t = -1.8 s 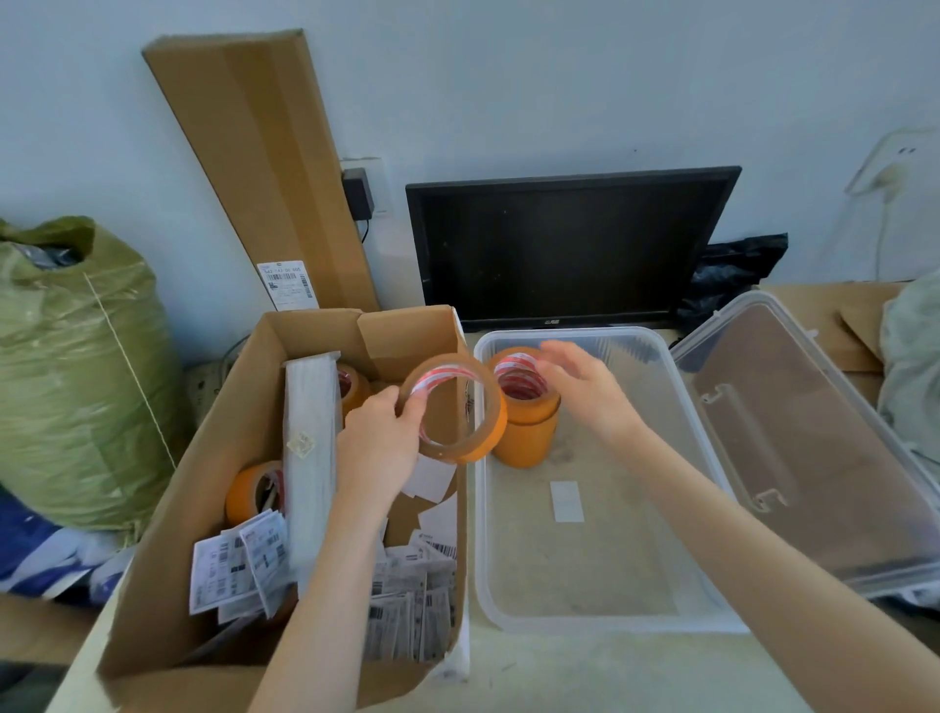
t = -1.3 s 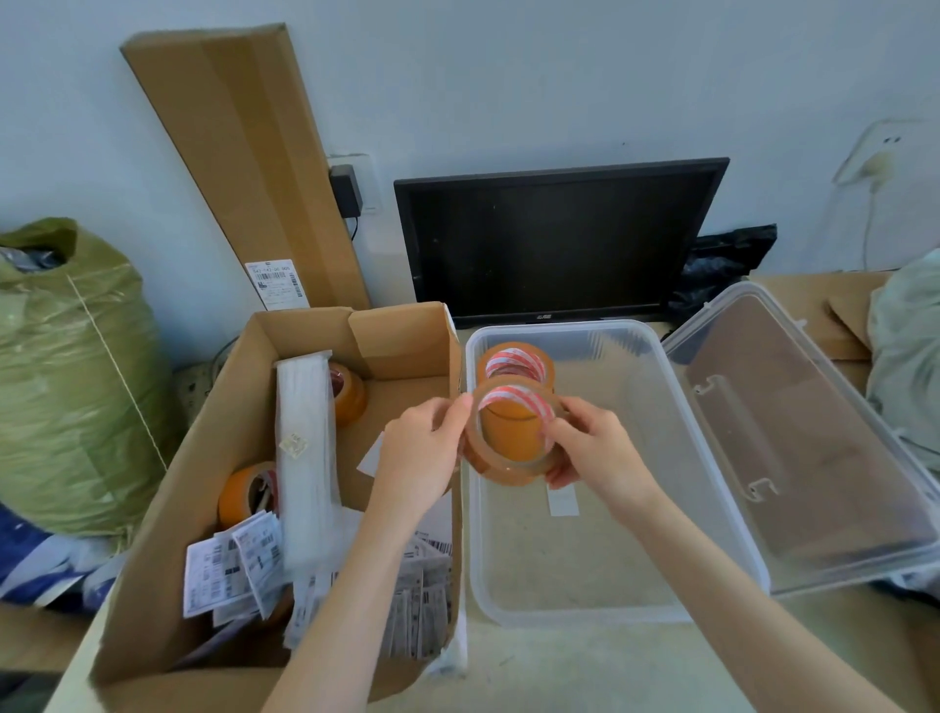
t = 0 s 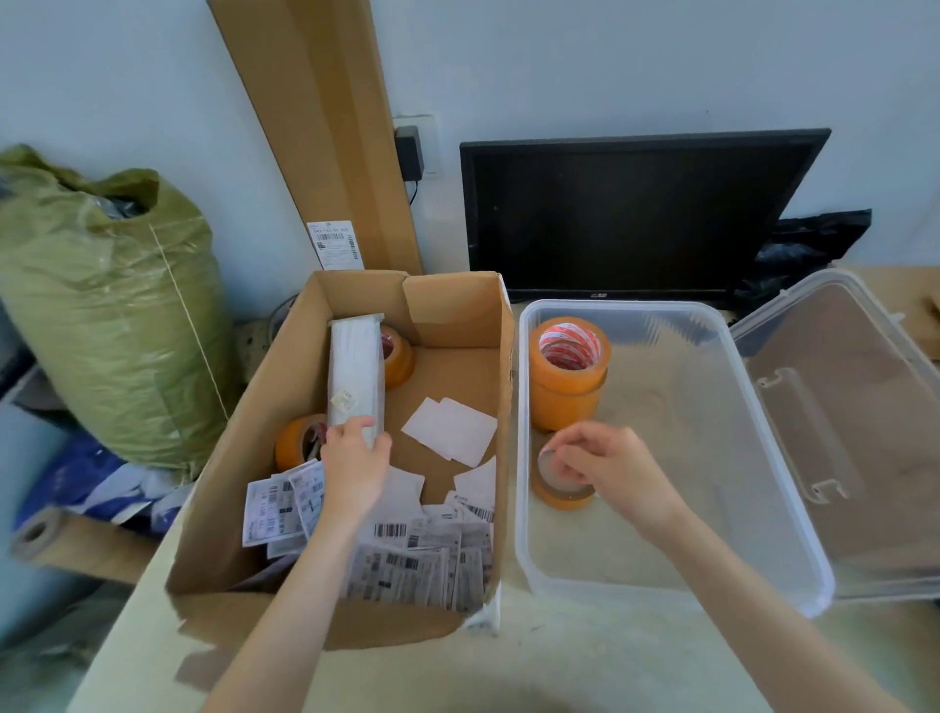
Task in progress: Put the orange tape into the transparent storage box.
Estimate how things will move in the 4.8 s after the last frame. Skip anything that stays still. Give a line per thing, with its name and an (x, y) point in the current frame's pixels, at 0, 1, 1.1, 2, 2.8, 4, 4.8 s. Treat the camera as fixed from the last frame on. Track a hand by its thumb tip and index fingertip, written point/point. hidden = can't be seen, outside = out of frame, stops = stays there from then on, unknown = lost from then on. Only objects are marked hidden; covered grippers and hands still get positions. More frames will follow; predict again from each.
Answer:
long white plastic packet: (355, 404) (405, 415) (433, 401) (718, 432) (705, 471) (666, 451) (666, 451)
left hand: (381, 429)/(374, 416) (408, 429)/(411, 427) (434, 429)/(437, 428) (565, 437)/(580, 435) (569, 451)/(586, 449) (453, 410)/(468, 408) (311, 428)/(316, 402)
right hand: (560, 450)/(549, 453) (556, 459)/(544, 449) (553, 433)/(549, 414) (684, 393)/(688, 368) (690, 452)/(675, 439) (571, 440)/(560, 430) (522, 449)/(507, 446)

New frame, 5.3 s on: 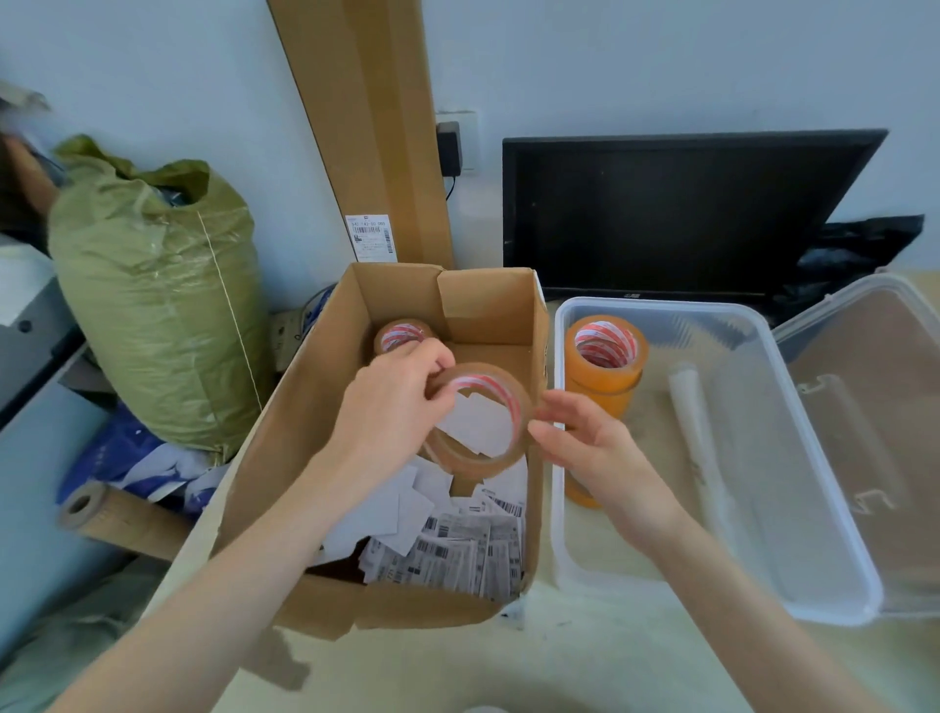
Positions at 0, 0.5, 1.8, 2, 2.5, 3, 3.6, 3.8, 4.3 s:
orange tape roll: (477, 419) (531, 464) (610, 432) (625, 430) (602, 460) (603, 457) (597, 453) (597, 448) (599, 465)
orange tape roll: hidden hidden (425, 386) (464, 391) (494, 424) (518, 425) (499, 427) (490, 428) (514, 411)
left hand: (453, 382)/(452, 369) (404, 412)/(414, 411) (432, 360)/(416, 354) (445, 360)/(451, 389) (456, 405)/(480, 437) (480, 405)/(503, 438) (462, 409)/(485, 438) (454, 411)/(475, 441) (477, 393)/(498, 423)
right hand: (527, 424)/(532, 394) (551, 444)/(546, 418) (625, 413)/(613, 405) (654, 406)/(634, 423) (619, 432)/(625, 443) (629, 446)/(620, 444) (639, 448)/(630, 429) (619, 424)/(626, 423) (628, 407)/(627, 425)

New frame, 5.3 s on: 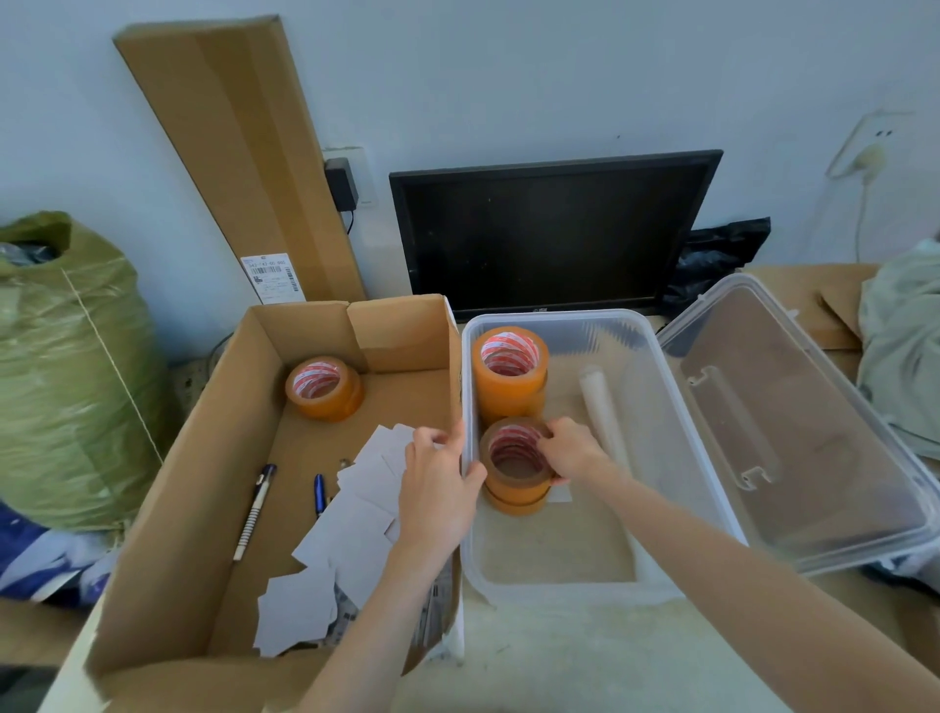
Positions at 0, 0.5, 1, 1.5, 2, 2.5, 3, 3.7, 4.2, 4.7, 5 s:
orange tape roll: (319, 382) (319, 382) (319, 382) (318, 378) (331, 393) (406, 421) (453, 405) (460, 404) (520, 412) (525, 440) (524, 437)
orange tape roll: (332, 406) (332, 406) (332, 406) (332, 406) (332, 406) (332, 406) (332, 406) (339, 411) (390, 394) (421, 428) (422, 433)
left hand: (475, 451)/(458, 409) (473, 448)/(456, 405) (423, 423)/(426, 408) (328, 414)/(317, 384) (335, 417)/(333, 401) (394, 481)/(407, 462) (391, 433)/(386, 403) (343, 436)/(346, 412) (394, 415)/(398, 404) (407, 456)/(414, 427) (402, 461)/(412, 434)
right hand: (542, 437)/(538, 441) (538, 431)/(540, 435) (544, 415)/(545, 421) (508, 420)/(494, 427) (497, 436)/(481, 433) (471, 411)/(456, 412) (492, 409)/(488, 399) (501, 415)/(492, 409) (558, 411)/(549, 422) (546, 422)/(552, 426) (527, 496)/(550, 406)

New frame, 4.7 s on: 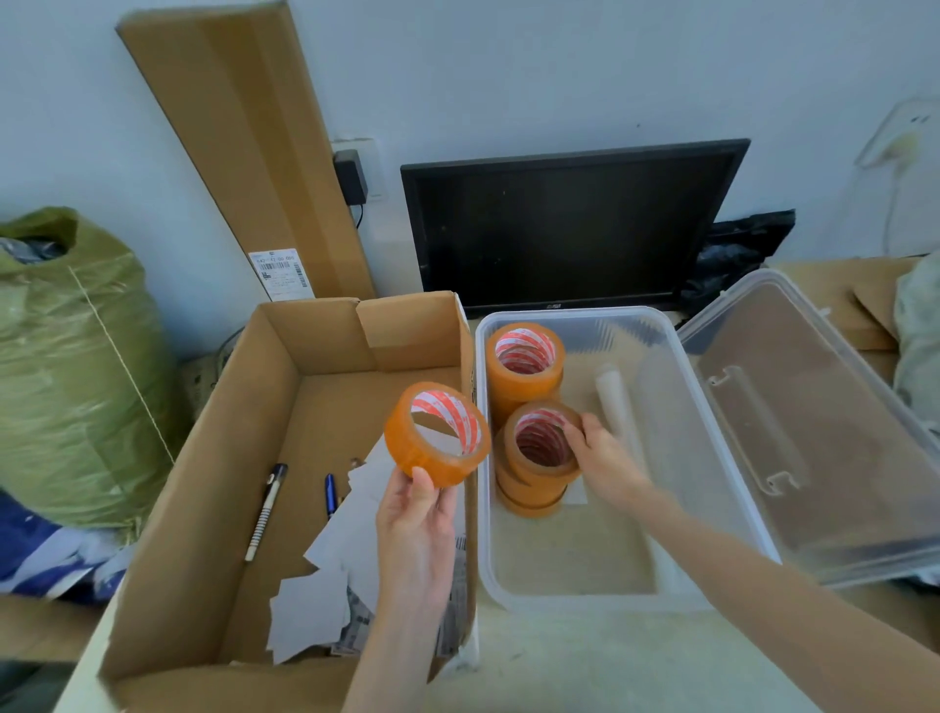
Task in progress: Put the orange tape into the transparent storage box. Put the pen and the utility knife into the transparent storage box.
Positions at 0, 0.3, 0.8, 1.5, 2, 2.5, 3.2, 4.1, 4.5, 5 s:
orange tape roll: (542, 442) (541, 441) (533, 439) (533, 469) stops
orange tape roll: (438, 434) (438, 438) (436, 439) (507, 416) (534, 426) stops
blue pen and brown pen: (331, 495) (331, 495) (331, 495) (331, 495) (331, 495) (331, 495) (331, 495) (331, 495) (351, 504) (286, 477)
left hand: (423, 462)/(429, 431) (417, 467)/(427, 438) (416, 467)/(425, 437) (471, 440)/(497, 422) (473, 460)/(473, 431) (481, 465)/(473, 434) (437, 468)/(457, 448) (321, 518)/(318, 522) (376, 517)/(352, 527) (306, 449)/(307, 458)
right hand: (563, 424)/(569, 427) (544, 500)/(567, 406) (522, 494)/(554, 407) (535, 405)/(527, 408) (566, 411)/(569, 434) (529, 441)/(562, 391) (533, 449)/(541, 389) (487, 501)/(474, 501) (490, 502)/(474, 503) (492, 475)/(474, 475)

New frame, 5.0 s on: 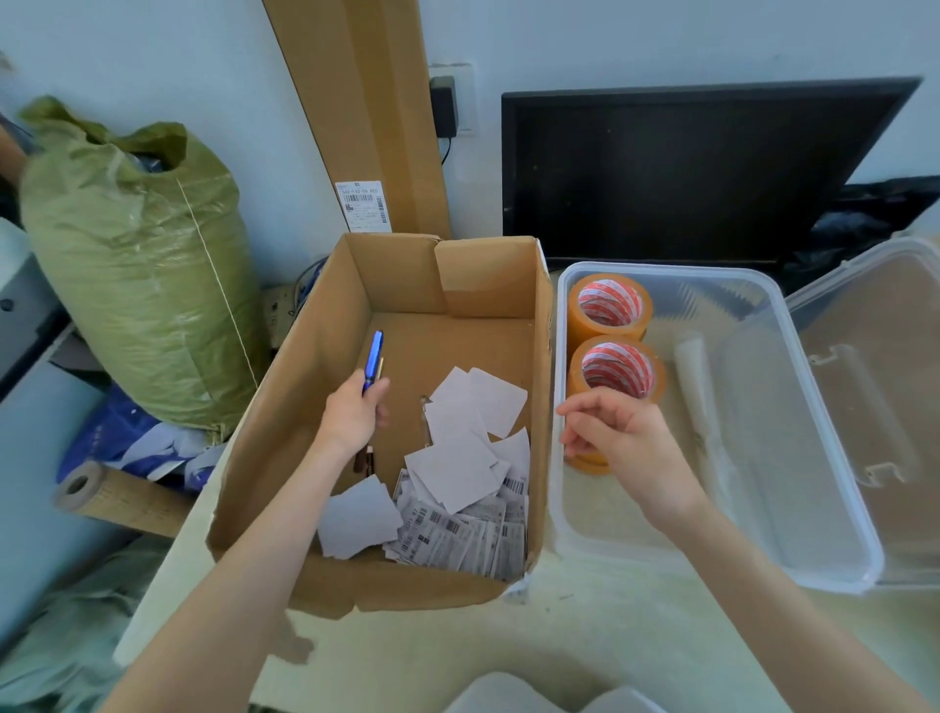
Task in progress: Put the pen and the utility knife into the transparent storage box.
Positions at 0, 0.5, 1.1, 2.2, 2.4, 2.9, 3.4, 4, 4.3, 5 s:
blue pen and brown pen: (369, 397) (487, 415) (545, 417) (568, 397) (583, 394) (707, 364) (654, 430) stops
striped pen and black utility knife: (339, 431) (339, 431) (339, 431) (374, 443) (377, 439) (466, 370) (519, 386) (606, 374) (617, 381) (706, 357)
left hand: (384, 376)/(383, 386) (492, 419)/(506, 429) (512, 369)/(529, 403) (382, 459)/(370, 474) (380, 459)/(374, 468) (467, 361)/(481, 371) (511, 387)/(532, 402) (584, 374)/(606, 408) (593, 384)/(611, 418) (548, 391)/(569, 410)
right hand: (572, 420)/(556, 416) (539, 361)/(525, 330) (552, 424)/(540, 422) (564, 415)/(573, 443) (576, 412)/(561, 430) (689, 376)/(687, 378) (666, 421)/(658, 403) (627, 354)/(631, 376) (644, 355)/(636, 368) (705, 322)/(708, 335)

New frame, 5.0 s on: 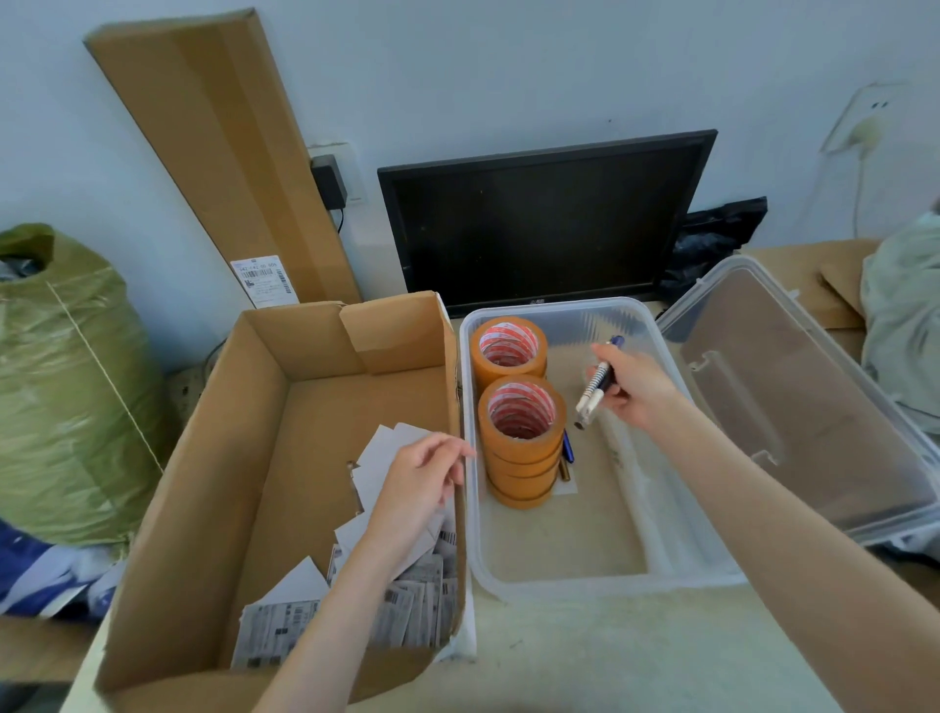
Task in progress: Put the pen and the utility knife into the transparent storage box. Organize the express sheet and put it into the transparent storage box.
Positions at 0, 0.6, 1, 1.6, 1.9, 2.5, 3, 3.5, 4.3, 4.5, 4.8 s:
striped pen and black utility knife: (598, 382) (572, 434) (587, 440) stops
clear pen: hidden hidden hidden hidden (340, 474) (420, 468) (564, 360) (573, 418) (557, 469) stops
left hand: (454, 442)/(477, 458) (376, 477)/(397, 477) (360, 496)/(347, 488) (386, 516)/(373, 520) (365, 490)/(362, 498) (401, 486)/(393, 497) (384, 490)/(383, 513) (380, 504)/(388, 519) (371, 546)/(353, 539) (391, 554)/(384, 533) (358, 532)/(359, 535)
right hand: (592, 350)/(597, 361) (566, 398)/(571, 389) (571, 367)/(568, 354) (499, 479)/(483, 476) (499, 479)/(483, 476) (433, 464)/(423, 449) (595, 398)/(598, 397) (585, 444)/(573, 421) (454, 500)/(439, 500) stops

